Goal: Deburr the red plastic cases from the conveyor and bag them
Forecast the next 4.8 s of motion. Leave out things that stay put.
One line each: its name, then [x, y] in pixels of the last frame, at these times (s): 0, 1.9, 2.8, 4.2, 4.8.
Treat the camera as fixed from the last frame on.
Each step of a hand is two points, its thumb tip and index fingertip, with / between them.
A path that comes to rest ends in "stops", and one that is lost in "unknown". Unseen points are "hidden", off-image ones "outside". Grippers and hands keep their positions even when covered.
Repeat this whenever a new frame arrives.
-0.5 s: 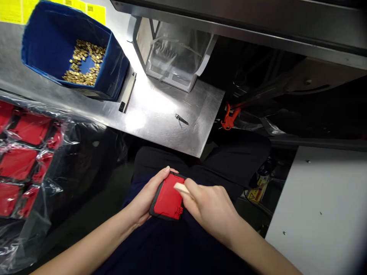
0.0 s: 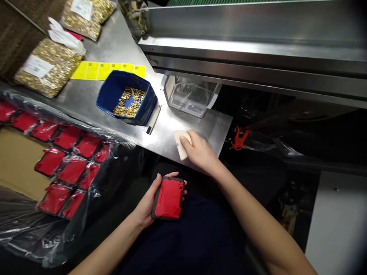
red and black plastic case: [169, 198] [149, 200] [166, 194] [173, 194] [216, 177]
beige half-round scraper: [182, 144] [173, 130] stops
orange air blow gun: [240, 138] hidden [215, 198] [240, 139] [242, 137]
left hand: [163, 175]/[178, 174] [147, 184]/[155, 180] [155, 181]/[160, 171] [161, 175]/[171, 169] [192, 164]/[192, 156]

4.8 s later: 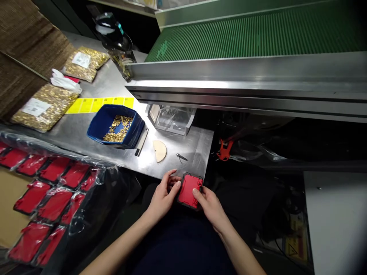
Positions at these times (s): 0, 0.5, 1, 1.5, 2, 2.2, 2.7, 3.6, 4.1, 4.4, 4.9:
red and black plastic case: [190, 191] [186, 173] [193, 169] [193, 169] [193, 169] [193, 169] [193, 169] [213, 183] [197, 194] [195, 190] [200, 191]
small clear plastic bag: hidden hidden [175, 123] [188, 157] [188, 178] [190, 182] [172, 189] [180, 190] [186, 177] [187, 176] [190, 178]
left hand: [179, 182]/[179, 174] [180, 122]/[178, 122] [173, 117]/[171, 119] [175, 155]/[174, 163] [178, 177]/[176, 179] [181, 176]/[182, 170] [167, 190]/[162, 194] [173, 178]/[167, 185] [184, 181]/[184, 185] [181, 182]/[183, 185] [193, 200]/[197, 200]
right hand: [193, 188]/[188, 188] [198, 172]/[203, 183] unknown

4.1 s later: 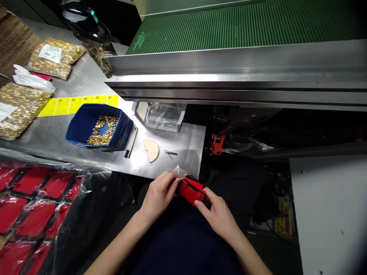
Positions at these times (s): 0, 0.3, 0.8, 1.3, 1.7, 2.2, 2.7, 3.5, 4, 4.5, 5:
red and black plastic case: [193, 192] [190, 187] [195, 188] [199, 180] [196, 190] [184, 191] [183, 194] [180, 215] [177, 228] [177, 232] [183, 211]
small clear plastic bag: [180, 175] [181, 174] [184, 176] [194, 174] [188, 186] [181, 189] [183, 193] [180, 220] [179, 226] [178, 229] [183, 210]
left hand: [179, 179]/[179, 183] [176, 181]/[178, 183] [189, 198]/[193, 197] [193, 203]/[196, 206] [181, 188]/[180, 191] [166, 193]/[167, 194] [167, 199]/[173, 203] [189, 227]/[195, 193] [182, 195]/[190, 206] [184, 193]/[192, 214] [184, 219]/[183, 189]
right hand: [198, 201]/[197, 199] [193, 199]/[192, 192] [198, 200]/[198, 200] [202, 189]/[199, 189] [196, 194]/[192, 196] [198, 186]/[193, 184] [201, 197]/[194, 195] [191, 195]/[193, 197] [188, 210]/[180, 194] [193, 220]/[194, 223] [194, 215]/[194, 223]

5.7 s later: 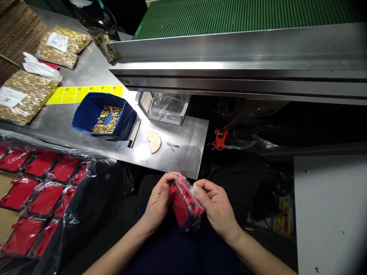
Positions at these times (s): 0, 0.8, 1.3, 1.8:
red and black plastic case: [186, 205] [183, 198] [179, 229] [169, 227]
small clear plastic bag: [186, 205] [183, 196] [179, 228] [169, 226]
left hand: [174, 188]/[182, 179] [186, 216]/[184, 176] [192, 187]/[195, 206] [185, 190]/[179, 205]
right hand: [194, 188]/[192, 196] [196, 203]/[195, 208] [187, 231]/[187, 235] [168, 223]/[177, 225]

